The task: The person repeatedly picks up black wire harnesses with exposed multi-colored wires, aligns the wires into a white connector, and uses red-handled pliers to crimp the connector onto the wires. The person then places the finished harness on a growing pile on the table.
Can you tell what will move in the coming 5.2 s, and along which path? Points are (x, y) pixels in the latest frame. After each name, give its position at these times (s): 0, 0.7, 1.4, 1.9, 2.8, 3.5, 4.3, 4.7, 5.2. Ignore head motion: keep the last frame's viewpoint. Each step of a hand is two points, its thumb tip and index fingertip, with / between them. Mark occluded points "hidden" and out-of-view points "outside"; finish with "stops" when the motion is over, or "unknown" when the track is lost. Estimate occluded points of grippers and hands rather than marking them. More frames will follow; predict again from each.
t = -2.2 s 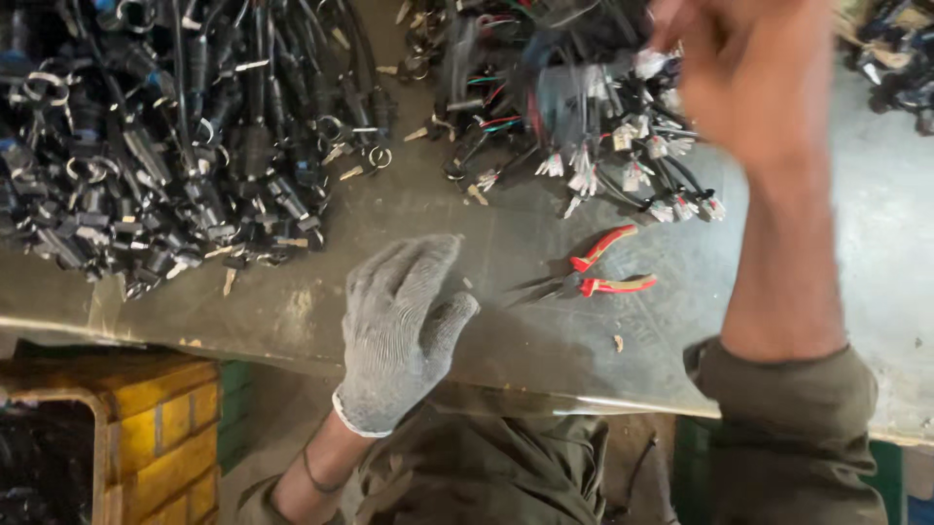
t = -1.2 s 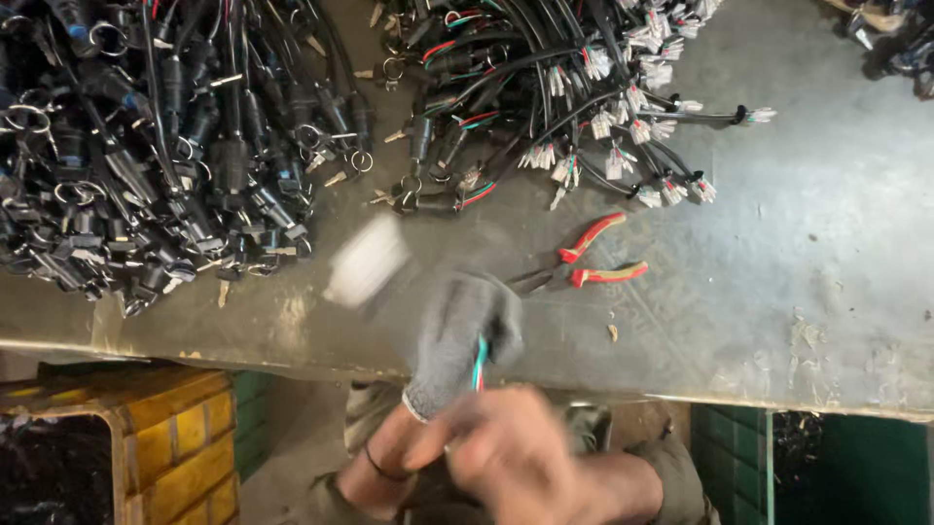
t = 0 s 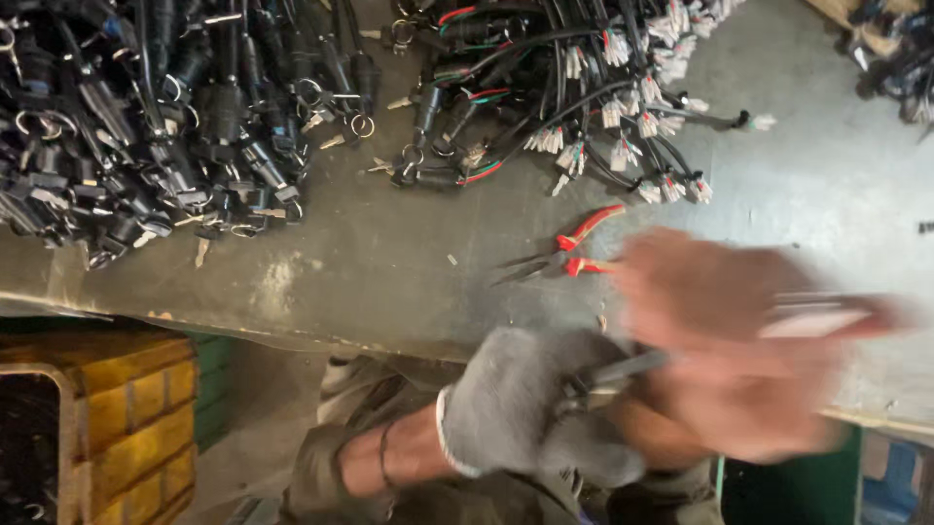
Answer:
red-handled pliers: (569, 255) (569, 255) (569, 255) (569, 255) (569, 255) (554, 301) (527, 311) (530, 298) (538, 317)
black wire harness with key switch: (635, 365) (466, 189) (401, 261) (415, 290) (491, 154) (571, 185) (525, 185) (594, 184) (592, 227)
left hand: (612, 438)/(599, 363) (473, 261)/(494, 247) (516, 306)/(509, 274) (523, 315)/(532, 285) (509, 271)/(511, 222) (492, 306)/(517, 280) (513, 326)/(495, 250) (497, 304)/(488, 244) (510, 352)/(527, 281)
right hand: (745, 303)/(707, 243) (503, 296)/(528, 227) (520, 301)/(523, 266) (532, 304)/(519, 307) (527, 285)/(533, 244) (534, 305)/(539, 292) (512, 316)/(528, 288) (519, 307)/(539, 289) (515, 314)/(518, 286)

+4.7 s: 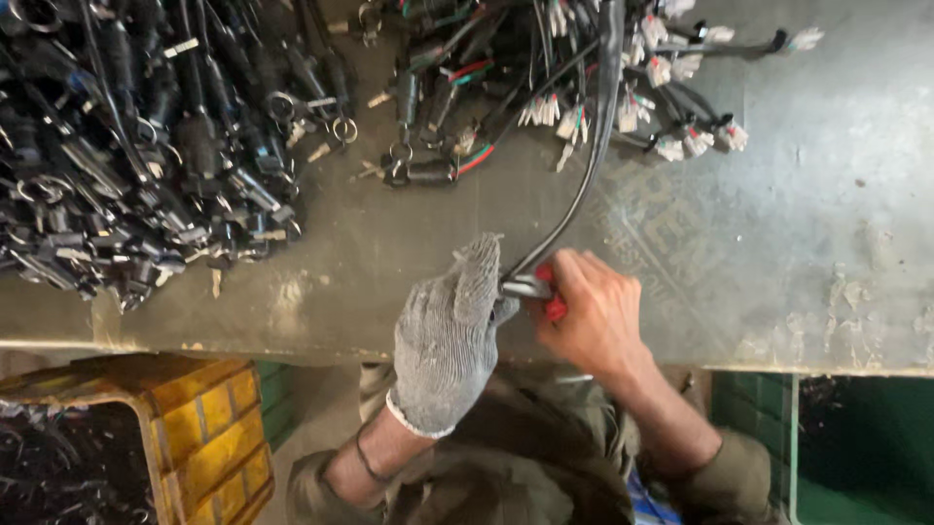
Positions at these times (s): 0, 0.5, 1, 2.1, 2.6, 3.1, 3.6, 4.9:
red-handled pliers: (544, 290) (557, 308) (625, 211) (626, 201) stops
black wire harness with key switch: (595, 160) (598, 210) (221, 104) hidden hidden hidden hidden hidden
black wire harness with key switch: hidden hidden hidden (490, 294) (499, 236) (673, 363) (456, 225) (418, 239)
left hand: (507, 303)/(485, 244) (522, 356)/(534, 276) (386, 213)/(349, 157) (439, 252)/(466, 245) (514, 270)/(533, 256) (629, 394)/(632, 363) (489, 258)/(487, 223) (532, 309)/(541, 272)
right hand: (535, 299)/(554, 279) (534, 305)/(532, 277) (574, 229)/(638, 182) (503, 307)/(527, 323) (549, 278)/(551, 269) outside/(892, 296) (517, 285)/(531, 243) (542, 285)/(539, 300)

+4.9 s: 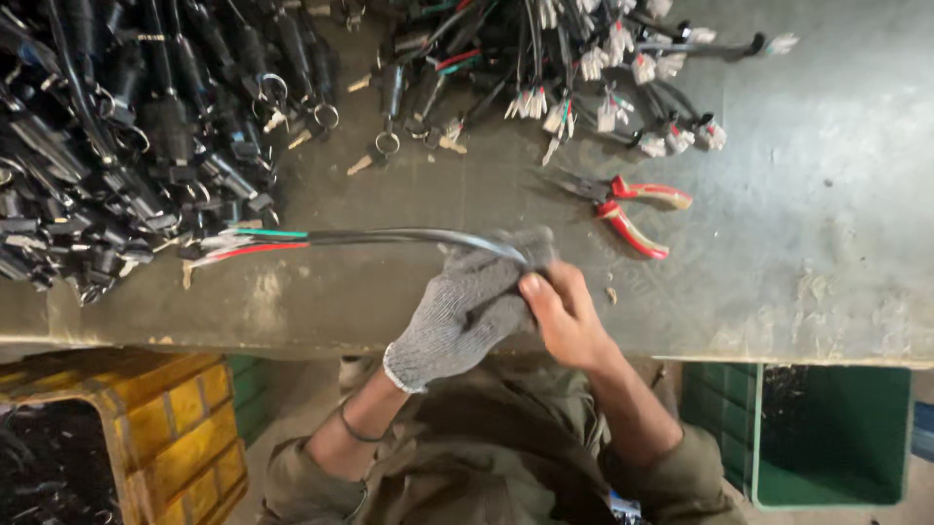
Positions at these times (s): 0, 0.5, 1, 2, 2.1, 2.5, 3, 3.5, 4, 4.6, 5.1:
red-handled pliers: (613, 200) (613, 200) (615, 202) (550, 289) (544, 291) (540, 297) (539, 297) (538, 309) (538, 296) (543, 280) (540, 250)
black wire harness with key switch: (401, 235) (405, 231) (430, 143) (568, 207) (561, 182) (545, 172) (569, 167) (584, 171) (578, 173) (600, 195) (463, 255)
left hand: (518, 306)/(527, 268) (514, 291)/(524, 278) (442, 245)/(465, 231) (513, 333)/(510, 254) (514, 330)/(499, 250) (518, 327)/(498, 259) (508, 308)/(493, 242) (483, 306)/(494, 259) (518, 337)/(512, 266) (509, 344)/(513, 246) (479, 284)/(463, 227)
right hand: (525, 282)/(522, 296) (526, 289)/(507, 275) (585, 223)/(638, 181) (531, 296)/(540, 268) (534, 302)/(537, 271) (531, 306)/(543, 282) (526, 306)/(538, 280) (523, 311)/(544, 298) (517, 293)/(536, 280) (523, 287)/(523, 240) (528, 260)/(552, 236)

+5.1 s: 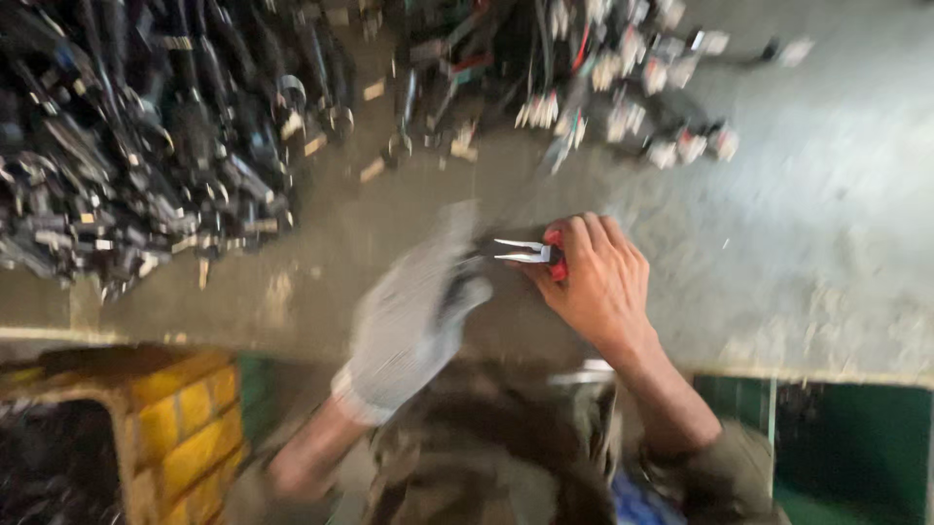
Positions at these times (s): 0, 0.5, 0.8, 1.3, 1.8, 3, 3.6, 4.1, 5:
red-handled pliers: (549, 254) (580, 212) stops
black wire harness with key switch: hidden (473, 11) (540, 167) (596, 221) (472, 329) (464, 186) (378, 281) (391, 253) (418, 233)
left hand: (485, 285)/(470, 227) (427, 223)/(379, 131) (469, 212)/(442, 176) (501, 328)/(510, 303) (418, 308)/(467, 297) (474, 254)/(492, 223) (519, 303)/(511, 272) (517, 299)/(508, 266) (526, 299)/(526, 272)
right hand: (536, 264)/(560, 240) (522, 12)/outside (650, 112)/(618, 101) (610, 262)/(587, 283) (501, 366)/(505, 350) (523, 277)/(523, 246) (537, 296)/(531, 245) (541, 307)/(534, 252) (536, 292)/(529, 276)

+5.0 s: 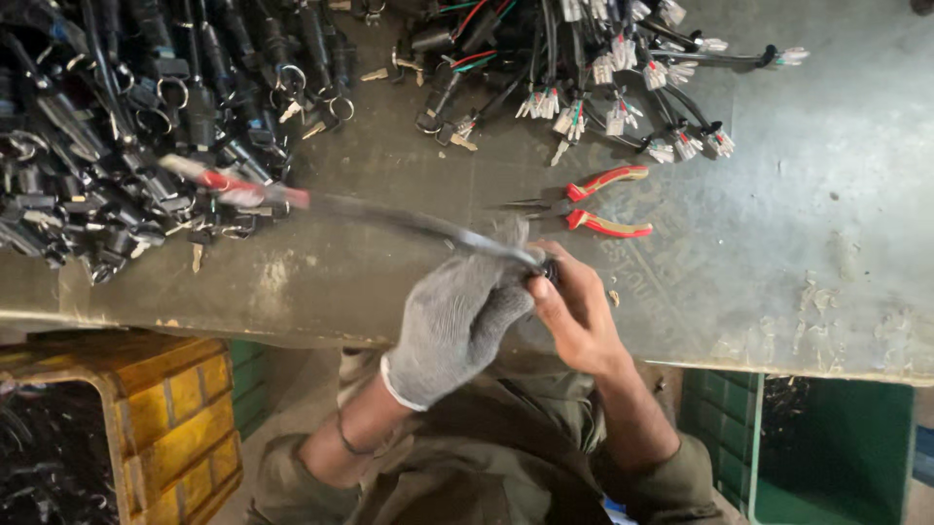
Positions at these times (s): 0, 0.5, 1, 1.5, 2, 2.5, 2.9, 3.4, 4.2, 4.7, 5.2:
red-handled pliers: (575, 207) (575, 207) (575, 207) (613, 209) (552, 285) (544, 292) (546, 291) (551, 309) (588, 201) stops
black wire harness with key switch: (416, 223) (390, 279) (465, 153) (552, 151) (621, 185) (565, 173) (611, 175) (620, 204) hidden hidden hidden
left hand: (521, 290)/(522, 263) (510, 326)/(528, 292) (511, 282)/(519, 235) (487, 285)/(501, 264) (495, 300)/(510, 247) (519, 323)/(495, 242) (499, 303)/(495, 240) (521, 349)/(532, 269) (364, 194)/(356, 176) (426, 207)/(397, 147) (576, 361)/(590, 298)
right hand: (531, 285)/(524, 270) (514, 315)/(504, 305) (531, 263)/(537, 244) (609, 227)/(607, 204) (539, 279)/(556, 265) (524, 302)/(531, 267) (538, 296)/(554, 280) (513, 299)/(526, 276) unknown

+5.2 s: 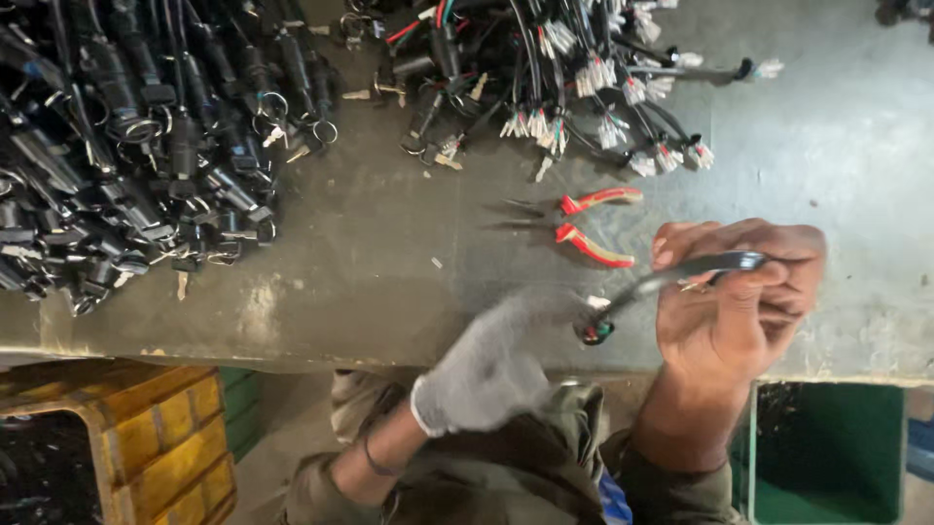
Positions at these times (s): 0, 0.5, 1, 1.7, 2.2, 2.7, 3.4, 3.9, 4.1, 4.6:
black wire harness with key switch: (671, 274) (569, 226) (498, 292) (494, 293) (671, 376) (484, 212) (390, 275) (385, 279) (385, 291) (441, 205)
left hand: (565, 379)/(576, 315) (517, 282)/(539, 269) (494, 293)/(509, 293) (478, 288)/(499, 261) (644, 410)/(646, 386) (456, 273)/(479, 254) (512, 324)/(503, 290) (503, 325)/(518, 295) (507, 331)/(518, 295) (511, 298)/(513, 287)
right hand: (765, 273)/(743, 259) (693, 181)/(692, 175) (523, 318)/(506, 283) (518, 322)/(508, 315) (888, 389)/(849, 375) (539, 256)/(546, 198) (536, 312)/(520, 275) (527, 309)/(513, 315) (512, 306)/(511, 316) (534, 286)/(521, 267)

